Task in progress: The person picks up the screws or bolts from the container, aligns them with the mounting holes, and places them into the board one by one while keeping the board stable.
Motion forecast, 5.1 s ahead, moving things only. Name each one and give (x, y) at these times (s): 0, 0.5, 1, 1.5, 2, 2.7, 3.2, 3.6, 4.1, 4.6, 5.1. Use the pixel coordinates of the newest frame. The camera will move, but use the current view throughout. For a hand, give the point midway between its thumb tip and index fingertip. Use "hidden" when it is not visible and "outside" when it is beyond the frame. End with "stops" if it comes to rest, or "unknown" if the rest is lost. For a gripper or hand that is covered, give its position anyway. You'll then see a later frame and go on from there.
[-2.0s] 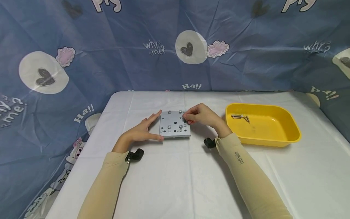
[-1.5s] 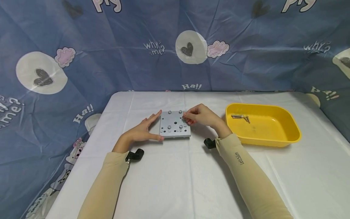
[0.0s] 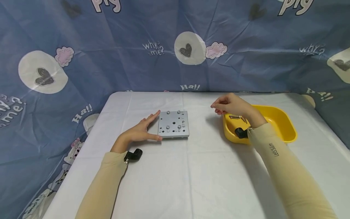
short silver screw: (245, 119) (245, 119) (245, 119) (246, 119) (250, 120) (254, 122) (255, 124) (255, 125) (253, 123) (253, 123) (251, 120)
right hand: (209, 108) (227, 109) (236, 113) (242, 117) (247, 119) (254, 121) (256, 123) (256, 125) (255, 125) (254, 122) (249, 118)

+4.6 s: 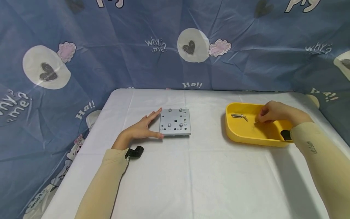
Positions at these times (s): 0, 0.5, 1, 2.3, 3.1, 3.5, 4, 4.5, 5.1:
short silver screw: (256, 122) (254, 120) (250, 117) (229, 107) (214, 108) (209, 108) (200, 109) (190, 112) (183, 114)
right hand: (256, 121) (251, 118) (246, 114) (224, 104) (209, 104) (204, 104) (196, 106) (186, 108) (180, 110)

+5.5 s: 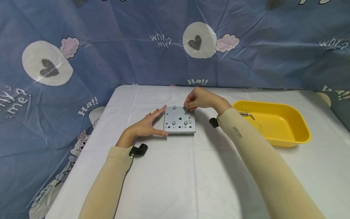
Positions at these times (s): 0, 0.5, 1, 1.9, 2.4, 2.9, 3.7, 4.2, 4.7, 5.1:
right hand: (182, 107) (181, 107) (182, 108) (182, 109) (186, 109) (194, 107) (217, 103) (232, 104) (245, 111) (249, 116)

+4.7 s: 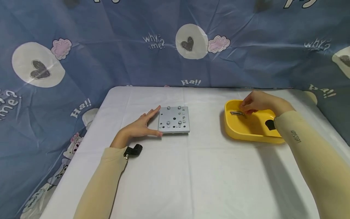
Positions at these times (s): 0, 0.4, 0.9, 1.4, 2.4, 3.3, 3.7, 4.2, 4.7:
short silver screw: (245, 116) (245, 116) (246, 117) (248, 118) (253, 120) (255, 121) (255, 121) (256, 121) (258, 117)
right hand: (238, 110) (241, 115) (242, 117) (244, 118) (252, 121) (253, 123) (254, 123) (255, 123) (257, 117)

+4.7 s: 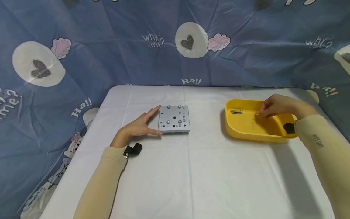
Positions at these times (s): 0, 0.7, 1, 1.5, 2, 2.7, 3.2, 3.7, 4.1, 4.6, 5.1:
short silver screw: (258, 116) (250, 103) (242, 103) (225, 104) (210, 108) (195, 115) (188, 120) (186, 121) (185, 122) stops
right hand: (257, 115) (248, 101) (239, 100) (222, 103) (207, 105) (191, 113) (184, 118) (183, 120) (182, 121) stops

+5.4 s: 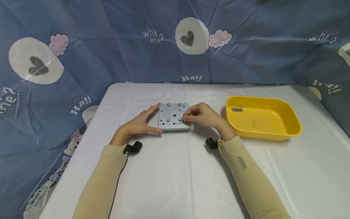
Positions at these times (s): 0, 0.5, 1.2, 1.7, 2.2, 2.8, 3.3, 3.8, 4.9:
long silver bolt: (237, 111) (237, 111) (237, 111) (237, 111) (237, 111) (237, 111) (236, 110) (236, 111) (248, 115)
right hand: (180, 119) (180, 120) (182, 117) (195, 107) (219, 98) (233, 107) (232, 113) (231, 113) (246, 119)

